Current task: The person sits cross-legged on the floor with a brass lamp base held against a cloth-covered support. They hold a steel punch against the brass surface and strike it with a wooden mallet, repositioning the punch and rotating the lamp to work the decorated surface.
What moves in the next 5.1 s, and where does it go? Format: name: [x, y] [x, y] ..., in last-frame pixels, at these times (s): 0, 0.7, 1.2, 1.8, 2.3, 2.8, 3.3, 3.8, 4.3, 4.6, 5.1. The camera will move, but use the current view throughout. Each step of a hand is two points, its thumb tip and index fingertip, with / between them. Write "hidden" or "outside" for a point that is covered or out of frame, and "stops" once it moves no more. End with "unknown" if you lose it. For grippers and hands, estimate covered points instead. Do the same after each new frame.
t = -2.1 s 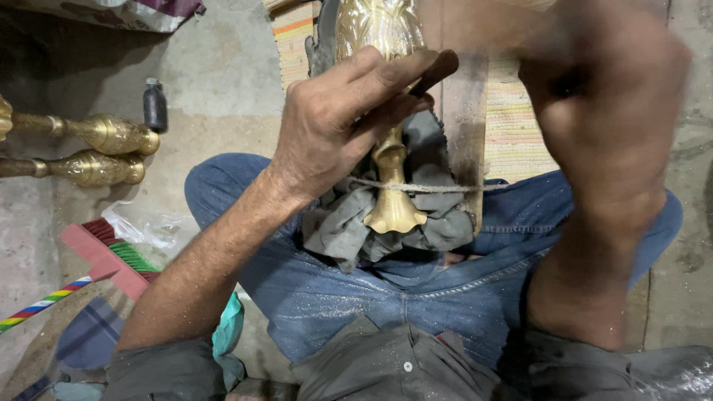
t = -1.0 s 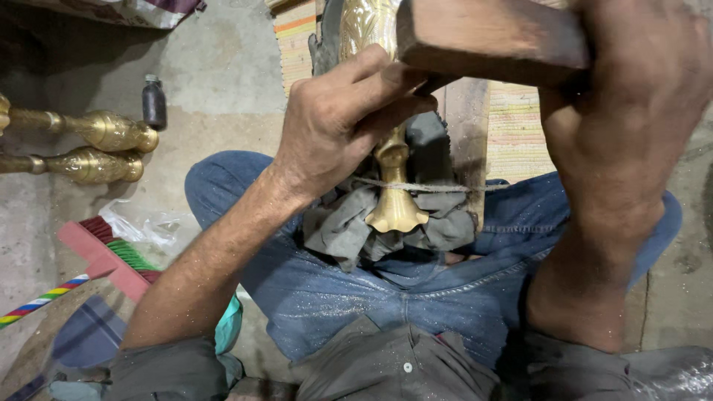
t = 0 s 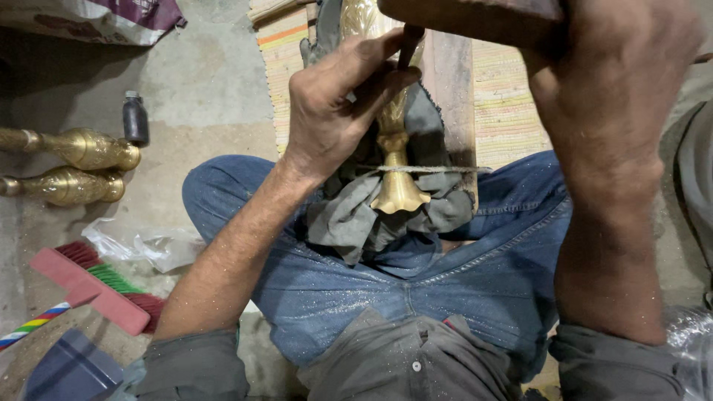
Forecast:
dark steel punch: [408, 49] [410, 48] [415, 48] [421, 47] [426, 46] [428, 49] [419, 61] [419, 45] [418, 54] [418, 55] [423, 45]
wooden block mallet: [490, 17] [583, 15] [589, 17] [563, 11] [601, 17] [531, 23] [516, 34] [533, 12] [518, 22] [520, 16] outside
left hand: [407, 85]/[401, 40] [412, 84]/[407, 41] [416, 83]/[412, 37] [419, 84]/[419, 37] [426, 80]/[424, 31] [429, 81]/[429, 31] [425, 83]/[424, 38] [426, 80]/[422, 32] [426, 83]/[419, 32] [424, 82]/[421, 38] [425, 81]/[419, 31]
right hand: [551, 30]/[565, 24] [569, 45]/[576, 39] [566, 50]/[572, 38] [574, 45]/[589, 11] [568, 49]/[584, 33] [597, 63]/[605, 15] [565, 64]/[577, 40] [566, 53]/[590, 21] [582, 44]/outside [591, 38]/outside [603, 30]/outside

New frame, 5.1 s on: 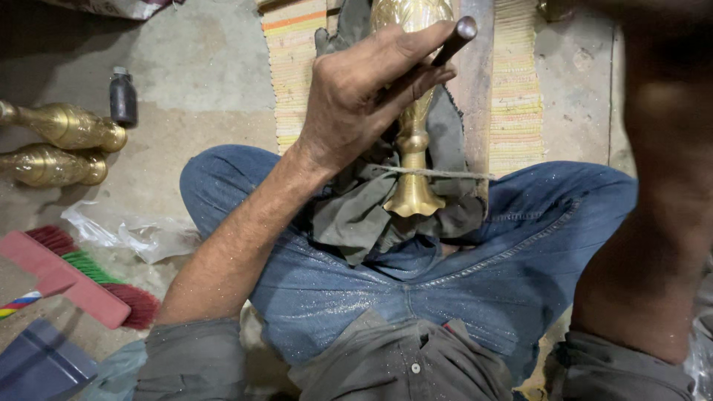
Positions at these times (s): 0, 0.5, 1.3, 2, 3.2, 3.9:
dark steel punch: [448, 48] [446, 47] [440, 52] hidden [276, 0] [297, 13]
wooden block mallet: [641, 13] [653, 42] [638, 57] [533, 44] [456, 31] [532, 40]
engraved brass lamp base: [411, 68] [411, 68] [411, 68] [411, 68] [405, 86] [417, 67]
left hand: [444, 84]/[446, 33] [443, 83]/[450, 34] [438, 82]/[442, 34] [439, 94]/[441, 54] [288, 3]/outside [309, 16]/outside
right hand: [625, 49]/[653, 13] [633, 31]/[646, 14] [614, 32]/[601, 44] [589, 78]/[596, 64] [411, 124]/[464, 10] [481, 79]/[511, 30]

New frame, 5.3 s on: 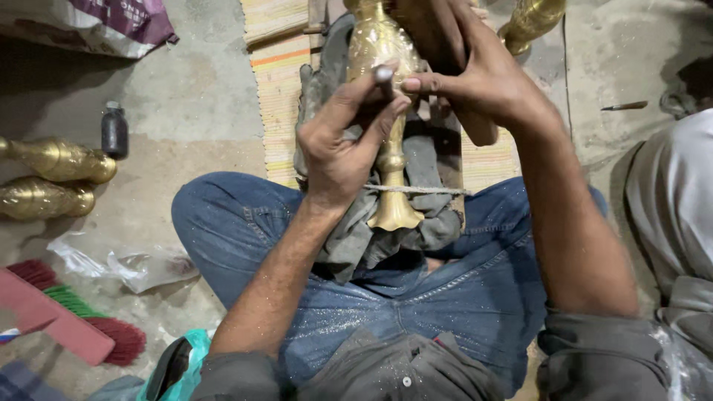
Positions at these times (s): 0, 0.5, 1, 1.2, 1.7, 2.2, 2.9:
dark steel punch: [385, 87] [381, 93] [377, 97] [378, 94] [378, 101] hidden hidden
wooden block mallet: [451, 61] [465, 47] [452, 57] [460, 55] [455, 63] stops
engraved brass lamp base: [387, 89] [399, 99] stops
left hand: [398, 110]/[381, 72] [392, 111]/[380, 77] [389, 110]/[372, 88] [390, 110]/[374, 88] [392, 109]/[377, 84] [391, 109]/[377, 81] [394, 108]/[381, 75]
right hand: [410, 91]/outside [515, 56]/[528, 32] [537, 67]/[533, 60] [529, 72]/[535, 57] [516, 63]/[525, 52] [523, 62]/[532, 63] [523, 65]/[523, 72]

